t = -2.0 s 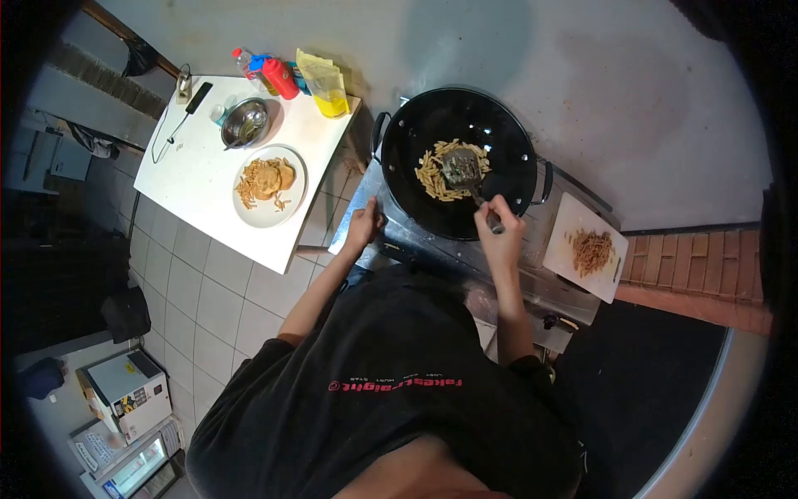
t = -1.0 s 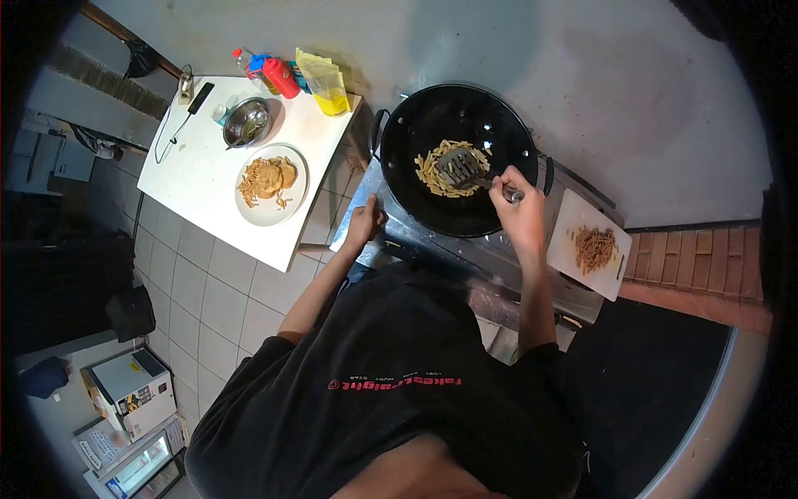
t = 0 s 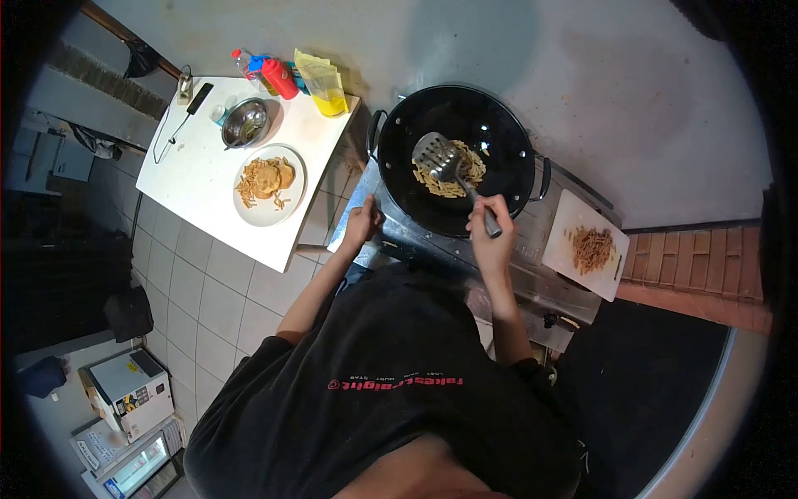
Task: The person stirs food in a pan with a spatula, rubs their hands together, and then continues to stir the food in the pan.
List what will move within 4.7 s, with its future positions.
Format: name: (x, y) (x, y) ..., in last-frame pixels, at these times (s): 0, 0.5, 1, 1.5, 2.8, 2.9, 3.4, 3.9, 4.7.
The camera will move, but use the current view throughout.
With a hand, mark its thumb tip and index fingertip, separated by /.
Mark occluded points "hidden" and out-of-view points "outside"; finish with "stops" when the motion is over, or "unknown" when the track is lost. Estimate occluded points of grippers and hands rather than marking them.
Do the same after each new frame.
slotted metal spatula: (455, 176) (508, 160) (496, 157) (475, 159) (459, 172) (475, 161) (497, 156) (466, 176) (489, 164)
right hand: (477, 203)/(478, 207) (510, 196)/(512, 192) (506, 195)/(510, 193) (496, 190)/(500, 188) (478, 215)/(477, 206) (492, 201)/(492, 193) (523, 134)/(524, 141) (478, 204)/(477, 194) (514, 139)/(511, 148)

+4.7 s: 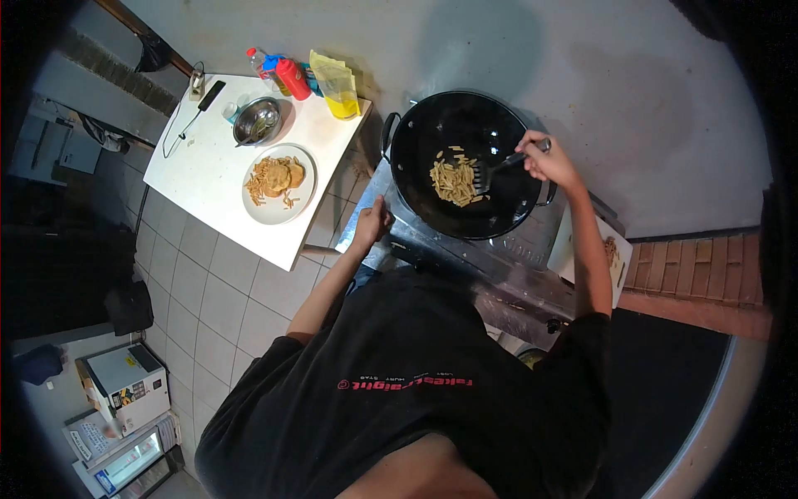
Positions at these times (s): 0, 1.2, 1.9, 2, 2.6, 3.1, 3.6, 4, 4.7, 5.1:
slotted metal spatula: (499, 168) (513, 173) (458, 171) (454, 167) (508, 155) (459, 173) (491, 158) (503, 162) (474, 197) (521, 162)
pile of pale yellow food strips: (456, 178) (455, 177) (435, 177) (438, 181) (454, 173) (432, 174) (459, 185) (457, 178) (451, 186) (455, 181)
right hand: (524, 145)/(520, 153) (532, 136)/(542, 144) (471, 193)/(474, 186) (473, 197)/(476, 189) (535, 135)/(536, 141) (484, 187)/(483, 183) (516, 162)/(521, 156) (527, 132)/(528, 139) (483, 229)/(484, 222) (539, 143)/(546, 149)

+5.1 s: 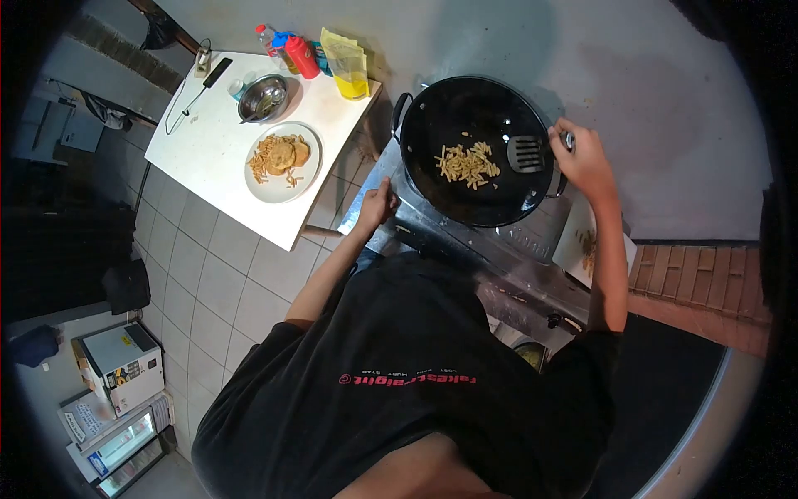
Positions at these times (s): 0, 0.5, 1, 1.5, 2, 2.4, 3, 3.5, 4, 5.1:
slotted metal spatula: (536, 151) (486, 154) (490, 168) (527, 163) (483, 156) (495, 144) (493, 153) (482, 156) (538, 147) (492, 142)
pile of pale yellow food strips: (468, 165) (444, 158) (467, 170) (468, 163) (448, 151) (470, 159) (456, 159) (460, 162) (469, 164) (469, 164)
right hand: (555, 133)/(562, 139) (518, 143)/(512, 151) (499, 207)/(501, 199) (552, 126)/(556, 138) (498, 161)/(500, 160) (512, 169)/(518, 169) (525, 132)/(521, 143) (488, 183)/(492, 179) (558, 123)/(562, 126) (514, 152)/(517, 147)

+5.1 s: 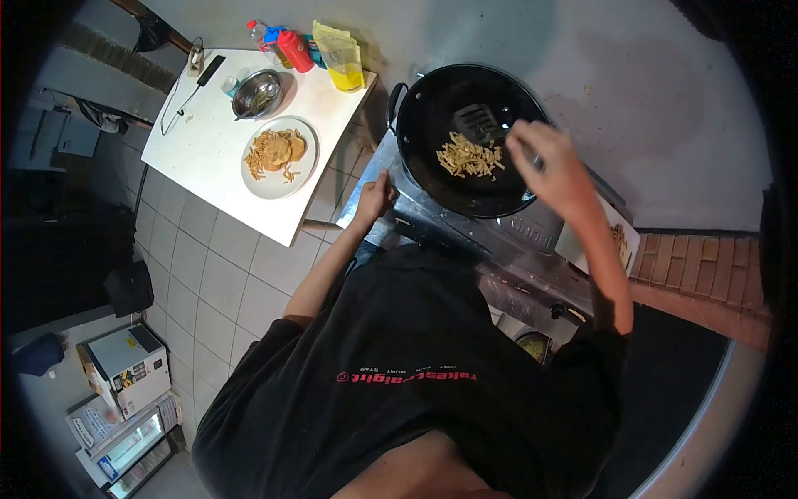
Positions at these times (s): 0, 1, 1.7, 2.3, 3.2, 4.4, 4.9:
slotted metal spatula: (490, 131) (468, 155) (533, 132) (485, 135) (533, 120) (517, 107) (474, 137)
pile of pale yellow food strips: (469, 157) (450, 149) (466, 148) (443, 142) (465, 150) (465, 150) (445, 155)
right hand: (513, 142)/(517, 136) (479, 188)/(481, 176) (550, 111)/(555, 111) (516, 125)/(510, 130) (551, 95)/(551, 94) (534, 89)/(541, 90) (508, 125)/(506, 134)

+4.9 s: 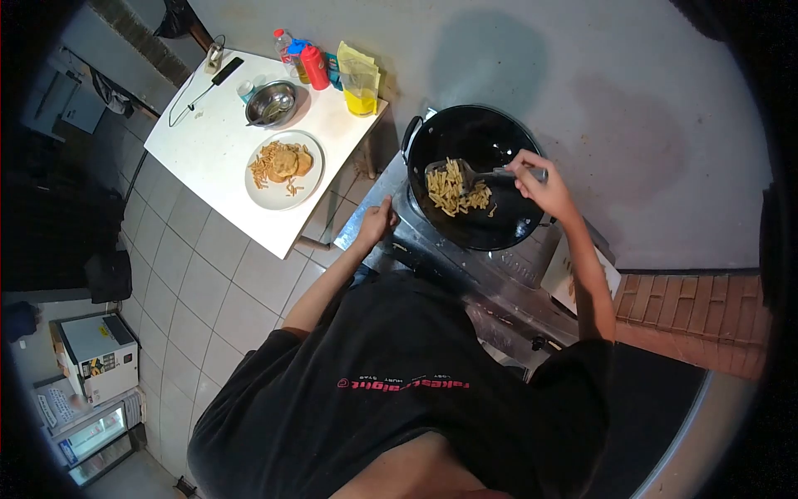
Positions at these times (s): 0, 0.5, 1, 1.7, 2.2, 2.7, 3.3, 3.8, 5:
slotted metal spatula: (481, 175) (496, 184) (513, 195) (493, 190) (525, 174) (490, 176) (521, 179) (496, 181) (497, 193)
pile of pale yellow food strips: (453, 188) (468, 198) (470, 190) (464, 187) (470, 182) (456, 176) (474, 189) (462, 185) (470, 187)
right hand: (513, 167)/(510, 174) (516, 190)/(516, 185) (538, 163)/(539, 176) (493, 223)/(488, 205) (545, 151)/(545, 155) (509, 180)/(505, 179) (539, 169)/(543, 169) (527, 165)/(521, 172) (517, 216)/(516, 213)

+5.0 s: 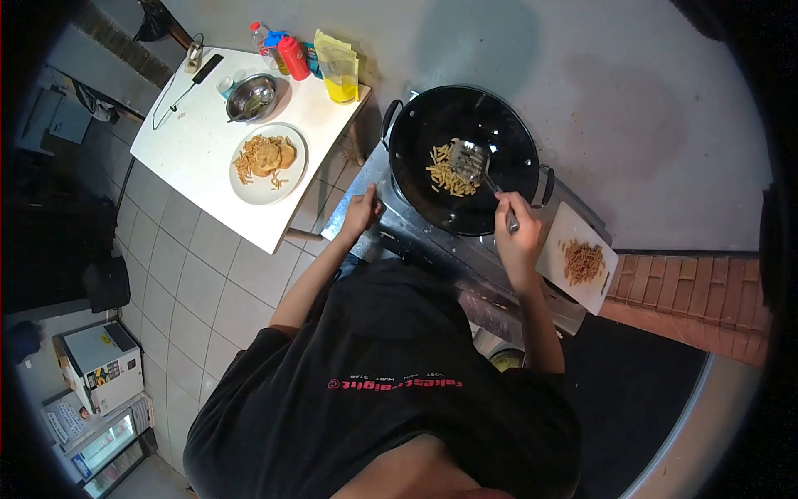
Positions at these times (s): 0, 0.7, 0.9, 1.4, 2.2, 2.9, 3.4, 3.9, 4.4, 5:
slotted metal spatula: (483, 176) (490, 186) (486, 193) (486, 195) (481, 199) (482, 204) (499, 166) (500, 180) (509, 167) (499, 163)
right hand: (505, 200)/(504, 196) (517, 219)/(507, 218) (504, 227)/(497, 225) (495, 229)/(490, 231) (488, 236)/(485, 237) (490, 241)/(485, 241) (510, 201)/(508, 202) (507, 216)/(505, 215) (519, 199)/(517, 200) (511, 191)/(510, 193)

